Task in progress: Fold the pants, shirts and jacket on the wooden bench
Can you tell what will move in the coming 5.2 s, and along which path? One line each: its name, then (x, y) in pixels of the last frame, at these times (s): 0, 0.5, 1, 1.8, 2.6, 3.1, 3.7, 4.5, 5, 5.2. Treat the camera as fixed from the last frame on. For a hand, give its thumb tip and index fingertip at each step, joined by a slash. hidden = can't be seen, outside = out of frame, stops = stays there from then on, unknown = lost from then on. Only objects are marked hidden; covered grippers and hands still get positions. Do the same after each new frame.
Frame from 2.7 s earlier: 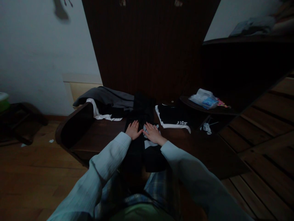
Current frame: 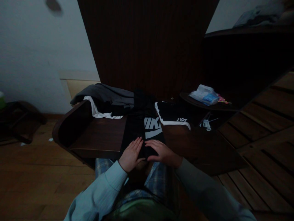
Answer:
left hand: (143, 158)/(144, 142) (138, 158)/(143, 142) (137, 159)/(144, 143) (143, 156)/(146, 146) (142, 156)/(147, 146) (140, 154)/(148, 145) (140, 157)/(148, 147) (139, 157)/(147, 147) (140, 160)/(147, 145) (135, 164)/(141, 146)
right hand: (147, 160)/(144, 146) (150, 156)/(144, 149) (152, 151)/(146, 143) (162, 159)/(156, 151) (162, 155)/(157, 150) (163, 160)/(157, 156) (143, 128)/(145, 129) (140, 127)/(143, 130) (139, 130)/(142, 131) (140, 130)/(142, 131)

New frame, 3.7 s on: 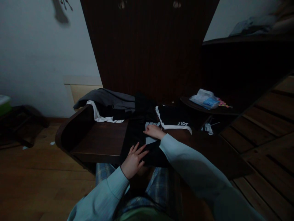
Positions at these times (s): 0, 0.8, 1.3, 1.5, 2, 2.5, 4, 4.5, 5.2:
left hand: (141, 161)/(150, 152) (140, 162)/(148, 152) (141, 165)/(148, 150) (137, 169)/(142, 150) (138, 149)/(138, 140) (146, 151)/(147, 142) (141, 149)/(143, 143) (135, 151)/(139, 149) (127, 161)/(134, 152)
right hand: (144, 132)/(146, 133) (141, 131)/(144, 134) (140, 134)/(143, 135) (141, 134)/(143, 135) (142, 143)/(145, 138) (151, 157)/(147, 142) (158, 151)/(154, 140) (162, 160)/(157, 150) (178, 162)/(164, 153)

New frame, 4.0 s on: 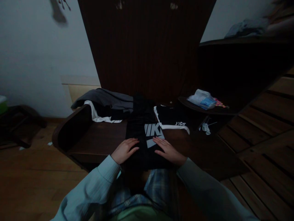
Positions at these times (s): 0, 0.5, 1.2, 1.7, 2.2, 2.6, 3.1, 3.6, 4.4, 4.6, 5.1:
black Nike shirt: (144, 132) (143, 133) (144, 135) (146, 140) (144, 129) stops
left hand: (139, 148)/(140, 142) (132, 150)/(137, 149) (125, 160)/(132, 152) (129, 160)/(129, 165) (131, 129)/(127, 120) (131, 130)/(133, 126) (130, 129)/(128, 121) (139, 128)/(137, 126) (147, 124)/(146, 122) (148, 126)/(148, 126) (148, 126)/(148, 126)
right hand: (155, 150)/(151, 139) (159, 159)/(155, 149) (175, 161)/(162, 152) (171, 157)/(167, 158) (161, 133)/(160, 133) (160, 131)/(166, 131) (161, 132)/(164, 132) (153, 130)/(155, 128) (151, 126)/(150, 122) (159, 121)/(159, 116) (166, 144)/(166, 141)

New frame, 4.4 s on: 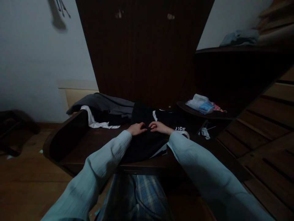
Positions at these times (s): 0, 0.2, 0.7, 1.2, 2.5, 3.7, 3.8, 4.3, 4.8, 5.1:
left hand: (146, 131)/(145, 128) (148, 132)/(147, 132) (147, 132)/(147, 132) (147, 133)/(147, 133) (145, 135)/(143, 135) (145, 137)/(148, 137) (145, 137)/(148, 137) (148, 161)/(148, 148) (137, 150)/(136, 140) (134, 146)/(132, 137)
right hand: (150, 132)/(149, 128) (158, 127)/(158, 122) (167, 152)/(166, 149) (165, 152)/(169, 158) (162, 145)/(161, 138) (146, 155)/(146, 145) stops

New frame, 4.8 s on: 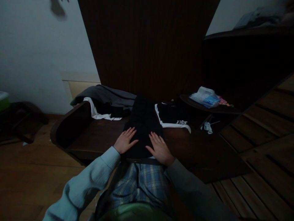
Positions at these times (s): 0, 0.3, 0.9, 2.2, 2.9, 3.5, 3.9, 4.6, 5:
black Nike shirt: (143, 131) (143, 131) (143, 137) (143, 129) (140, 140) (142, 142) (141, 142) (142, 138) (143, 137)
left hand: (138, 141)/(137, 131) (135, 137)/(133, 128) (129, 146)/(131, 139) (139, 99)/(141, 99) (127, 154)/(133, 143) (126, 153)/(132, 142) (120, 129)/(121, 129) (127, 120)/(128, 124) (130, 122)/(126, 125)
right hand: (146, 146)/(149, 135) (146, 146)/(149, 135) (155, 156)/(154, 144) (146, 145)/(145, 135) (148, 143)/(143, 128) (174, 144)/(171, 146) (159, 128)/(160, 131) (153, 127)/(154, 127) unknown

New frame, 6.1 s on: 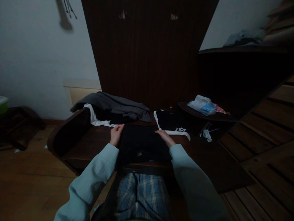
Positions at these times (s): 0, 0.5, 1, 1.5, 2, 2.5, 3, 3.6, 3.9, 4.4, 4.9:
left hand: (125, 124)/(124, 128) (125, 125)/(121, 128) (126, 127)/(126, 128) (126, 126)/(121, 128) (123, 125)/(122, 128) (125, 129)/(122, 133) (124, 128)/(123, 130) (126, 134)/(126, 135) (129, 137)/(124, 137) (127, 136)/(126, 136) (127, 152)/(125, 138)

